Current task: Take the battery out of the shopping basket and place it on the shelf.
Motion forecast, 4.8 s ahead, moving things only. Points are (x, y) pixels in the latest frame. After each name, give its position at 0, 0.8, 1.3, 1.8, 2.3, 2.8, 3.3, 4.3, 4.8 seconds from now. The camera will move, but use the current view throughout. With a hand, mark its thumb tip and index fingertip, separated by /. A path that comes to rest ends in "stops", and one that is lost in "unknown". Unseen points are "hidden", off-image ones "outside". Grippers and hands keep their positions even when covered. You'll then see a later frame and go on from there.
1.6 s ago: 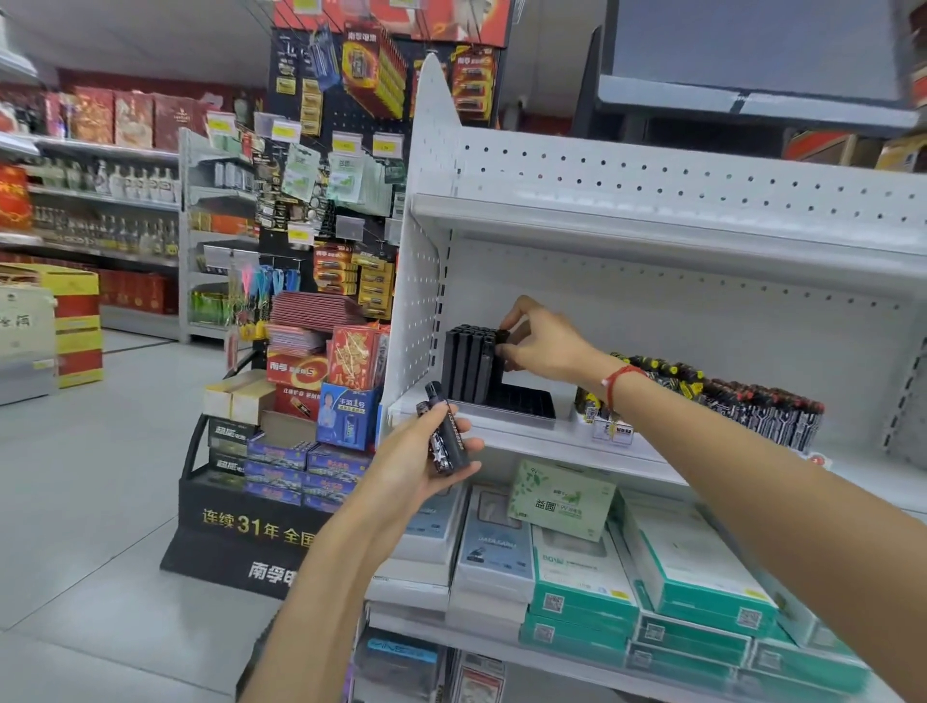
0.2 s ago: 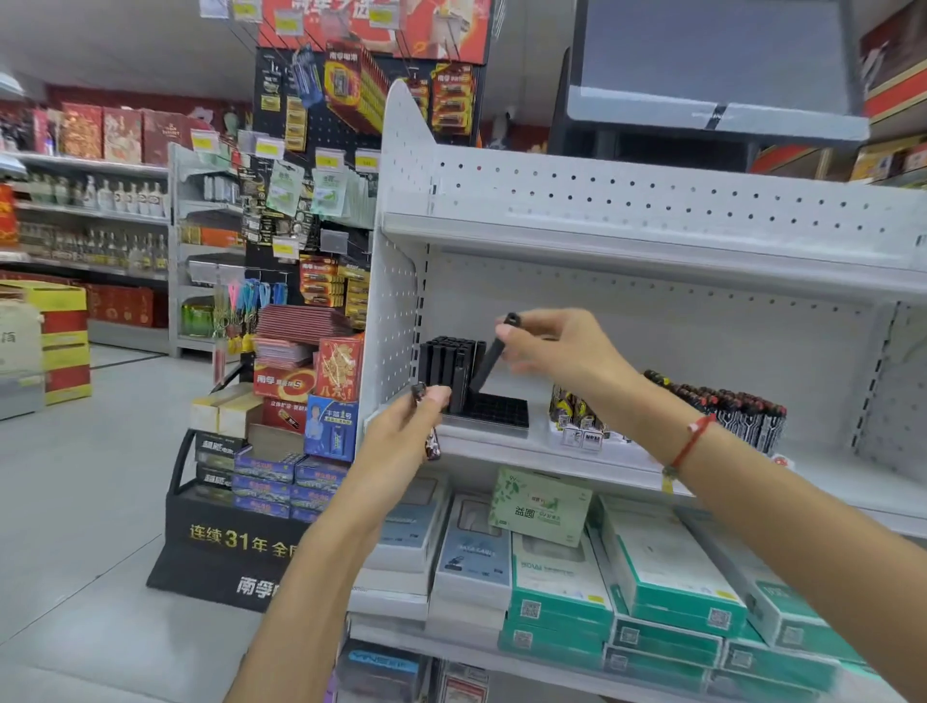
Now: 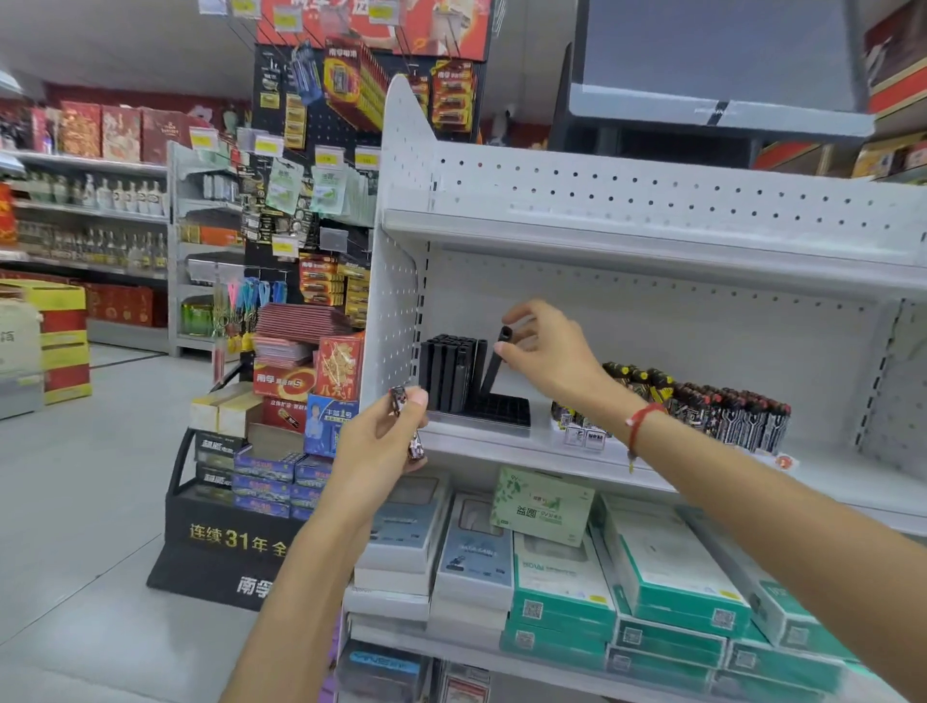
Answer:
black lighter: (492, 365) (478, 377) hidden hidden hidden hidden hidden hidden hidden
star-patterned lighter with red tip: (410, 431) (426, 418) (613, 433) (811, 378) (728, 416) (725, 417) (711, 418) hidden hidden
left hand: (420, 386)/(432, 395) (426, 389)/(428, 374) (636, 436)/(611, 415) (656, 406)/(642, 344) (708, 422)/(710, 379) (709, 424)/(707, 381) (709, 418)/(705, 373) outside outside
right hand: (492, 342)/(501, 324) (477, 361)/(481, 333) (611, 455)/(602, 421) (793, 384)/(805, 343) (738, 415)/(733, 391) (737, 395)/(721, 388) (725, 410)/(701, 393) outside outside

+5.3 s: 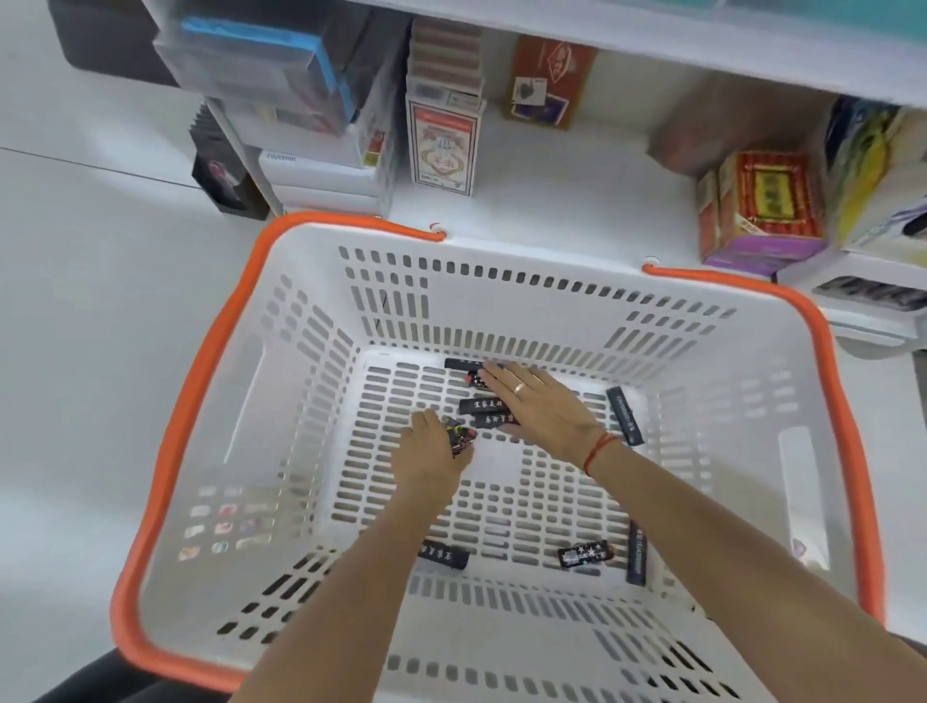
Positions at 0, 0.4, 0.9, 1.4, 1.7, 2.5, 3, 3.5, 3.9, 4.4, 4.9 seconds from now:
yellow and black patterned lighter: (455, 441) (440, 438) (413, 427) (425, 474) (485, 478) hidden hidden hidden hidden hidden hidden
black and white striped lighter: (462, 435) (446, 430) (423, 422) (433, 463) (495, 463) hidden hidden hidden hidden hidden hidden
black lighter: (469, 365) (469, 370) (482, 387) (497, 405) (534, 422) hidden hidden hidden hidden hidden hidden
black lighter: (484, 406) (475, 399) (478, 408) (489, 423) (506, 389) hidden hidden hidden hidden hidden hidden
left hand: (470, 438)/(430, 417) (443, 433)/(428, 419) (429, 396)/(427, 396) (443, 435)/(441, 445) (499, 347)/(503, 422) unknown
right hand: (501, 429)/(490, 371) (483, 428)/(488, 363) (495, 414)/(496, 377) (500, 431)/(507, 418) (489, 398)/(506, 402) unknown

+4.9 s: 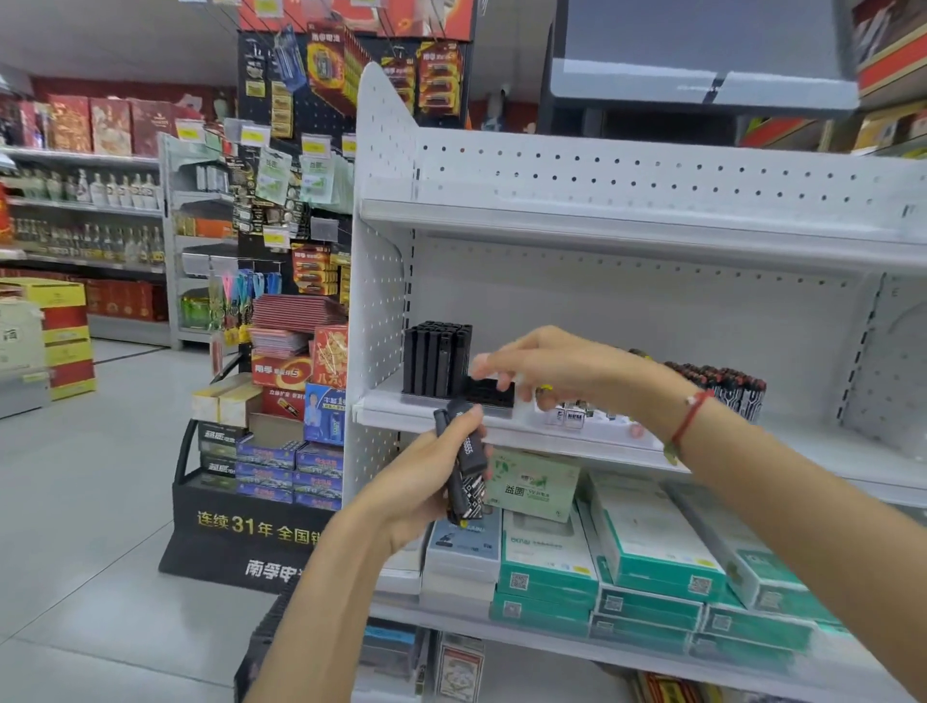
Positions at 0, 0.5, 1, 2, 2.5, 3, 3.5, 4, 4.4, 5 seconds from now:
yellow and black patterned lighter: (466, 500) (398, 462) (410, 448) (413, 451) (421, 450) (461, 478) (417, 412) (393, 417) (376, 424) (394, 425)
black and white striped lighter: hidden (401, 449) (411, 433) (414, 437) (421, 435) (470, 469) (426, 442) (410, 422) (391, 425) (409, 430)
black lighter: (469, 446) (483, 356) (458, 361) (458, 361) hidden hidden hidden hidden hidden hidden
black lighter: (450, 457) (365, 437) (376, 425) (377, 436) (387, 433) (459, 422) (518, 328) (482, 344) (475, 351) (472, 357)
left hand: (488, 412)/(491, 439) (373, 393)/(393, 414) (372, 375)/(403, 396) (377, 388)/(409, 401) (384, 384)/(424, 395) (470, 372)/(512, 418) (436, 395)/(436, 374) (406, 390)/(401, 370) (391, 395)/(388, 372) (419, 407)/(419, 374)
right hand: (469, 359)/(469, 382) (503, 319)/(501, 318) (447, 341)/(463, 327) (441, 350)/(463, 327) (423, 389)/(429, 370) (470, 438)/(449, 419) (505, 341)/(539, 266) (487, 334)/(506, 306) (482, 336)/(493, 304) (479, 356)/(485, 314)

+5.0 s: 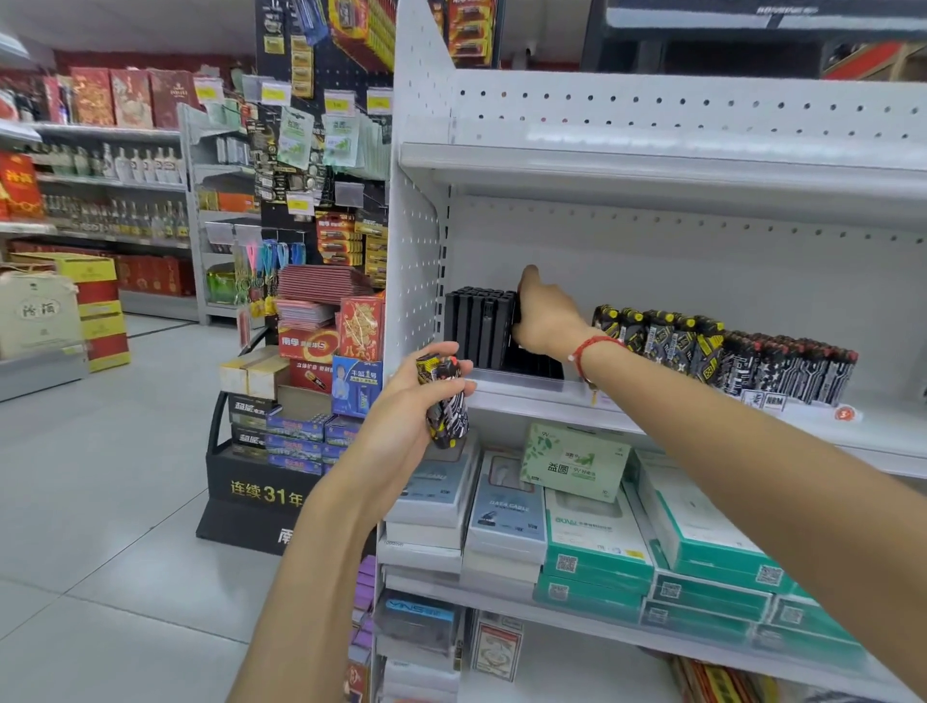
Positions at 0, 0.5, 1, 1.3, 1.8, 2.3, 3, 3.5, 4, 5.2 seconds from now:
yellow and black patterned lighter: (439, 397) (451, 384) (508, 393) (636, 439) (680, 437) (657, 442) (678, 417) (664, 329) (620, 341) hidden
black and white striped lighter: (455, 403) (464, 402) (533, 406) (664, 432) (856, 361) (815, 370) hidden hidden hidden hidden
left hand: (465, 377)/(466, 342) (479, 383)/(481, 351) (535, 387)/(535, 356) (662, 423)/(658, 398) (707, 430)/(721, 408) (685, 434)/(689, 404) (663, 411)/(656, 389) (596, 402)/(580, 348) (620, 402)/(596, 365) outside
right hand: (522, 325)/(528, 280) (540, 317)/(540, 285) (549, 389)/(539, 402) (657, 451)/(650, 440) (844, 369)/(843, 350) (788, 373)/(807, 339) (740, 408)/(718, 398) (673, 324)/(688, 299) (624, 335)/(611, 309) outside

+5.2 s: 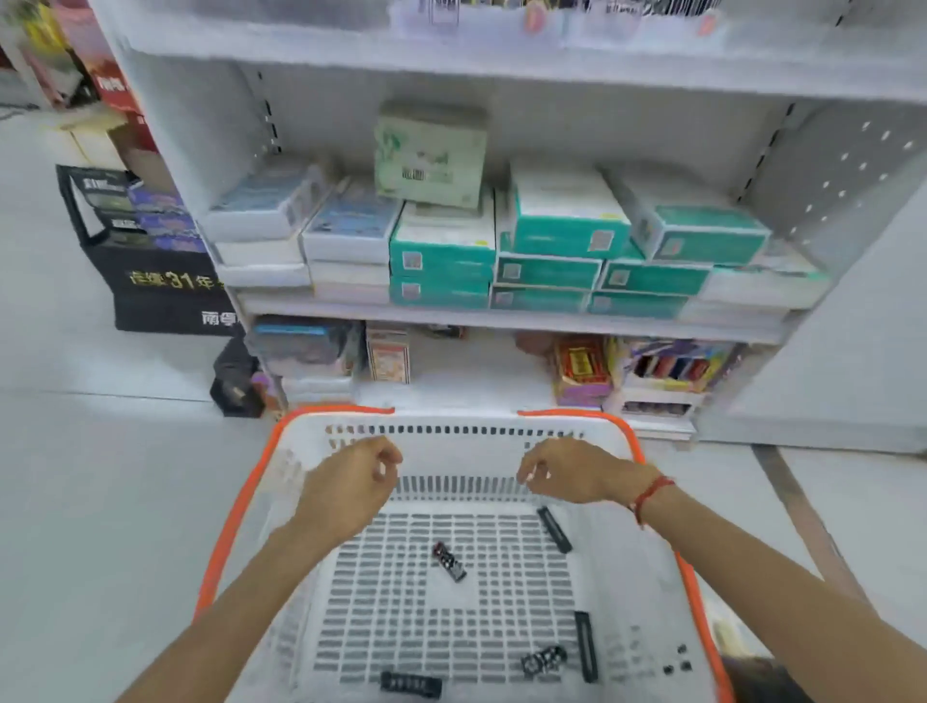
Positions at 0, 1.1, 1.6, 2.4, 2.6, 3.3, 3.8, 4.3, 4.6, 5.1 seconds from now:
star-patterned lighter with red tip: (449, 561) hidden (507, 611) (447, 537) (443, 542) (434, 567) (348, 560) (358, 527) (321, 415) (159, 125)
black and white patterned lighter with red tip: (543, 661) (531, 669) (521, 632) (457, 545) (452, 545) (441, 564) (353, 560) (357, 523) hidden hidden
black lighter with white lettering: (411, 683) (416, 687) (432, 611) (443, 519) (440, 519) (424, 529) (330, 524) (336, 474) (283, 326) outside
black lighter with white lettering: (585, 645) (585, 645) (585, 645) (585, 645) (585, 645) (506, 579) (461, 530) (409, 474) (391, 358) outside
black lighter with white lettering: (555, 529) hidden hidden (460, 528) (456, 521) (397, 522) (395, 530) (391, 475) (368, 372) (135, 24)
left hand: (395, 458)/(405, 453) (409, 689)/(412, 661) (435, 620)/(425, 632) (440, 499)/(468, 520) (442, 495)/(465, 517) (444, 512)/(455, 536) (348, 512)/(356, 530) (382, 459)/(379, 488) (362, 335)/(366, 353) (124, 29)/(149, 77)
right hand: (529, 478)/(518, 479) (538, 676)/(523, 636) (499, 618)/(515, 608) (474, 554)/(452, 532) (525, 508)/(513, 514) (506, 575)/(508, 572) (434, 536)/(405, 512) (391, 485)/(397, 491) (369, 375)/(377, 378) outside

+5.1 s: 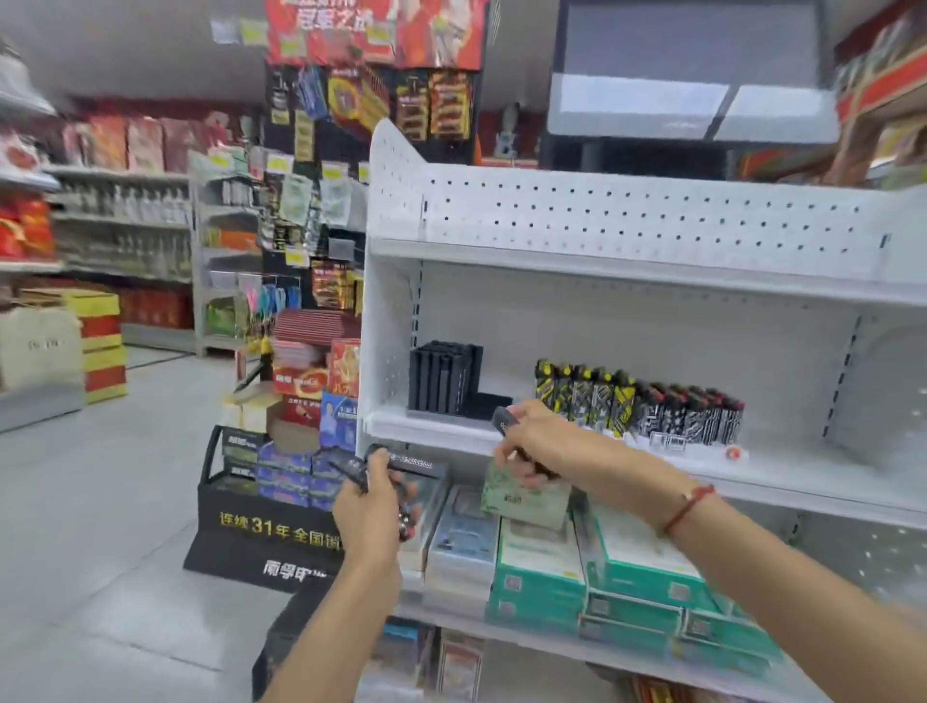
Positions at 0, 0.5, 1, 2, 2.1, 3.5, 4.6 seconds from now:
star-patterned lighter with red tip: (404, 517) (389, 483) (393, 468) (406, 463) (414, 458) (403, 476) (430, 499)
black and white patterned lighter with red tip: hidden hidden hidden (411, 469) (418, 463) (406, 479) (438, 500)
black lighter with white lettering: (349, 468) (330, 432) (333, 421) (364, 402) (371, 399) (368, 411) (477, 399)
black lighter with white lettering: (517, 435) (478, 360) (476, 368) hidden hidden hidden hidden
black lighter with white lettering: (407, 462) (385, 425) (387, 413) (420, 411) (422, 406) (476, 369) hidden
left hand: (386, 446)/(393, 475) (362, 415)/(373, 440) (368, 398)/(379, 419) (396, 388)/(405, 415) (401, 384)/(412, 410) (411, 398)/(412, 415) (483, 434)/(491, 438)
right hand: (504, 442)/(492, 426) (494, 358)/(496, 376) (481, 362)/(488, 341) (465, 360)/(461, 355) (446, 392)/(446, 391) (471, 363)/(489, 341) (470, 375)/(468, 380)

